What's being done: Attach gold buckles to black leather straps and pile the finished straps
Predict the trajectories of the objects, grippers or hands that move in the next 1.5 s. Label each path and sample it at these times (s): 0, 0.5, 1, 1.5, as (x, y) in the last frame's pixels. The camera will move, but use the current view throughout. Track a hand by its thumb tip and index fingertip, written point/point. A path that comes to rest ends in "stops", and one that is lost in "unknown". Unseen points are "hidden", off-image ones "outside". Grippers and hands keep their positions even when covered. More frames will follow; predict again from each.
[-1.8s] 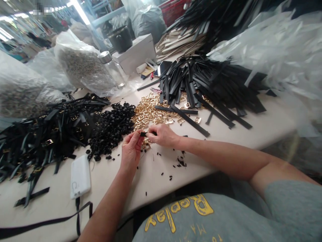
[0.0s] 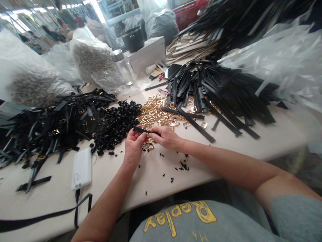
left hand: (147, 133)/(141, 127) (146, 133)/(143, 133) (147, 134)/(145, 132) (147, 132)/(146, 133)

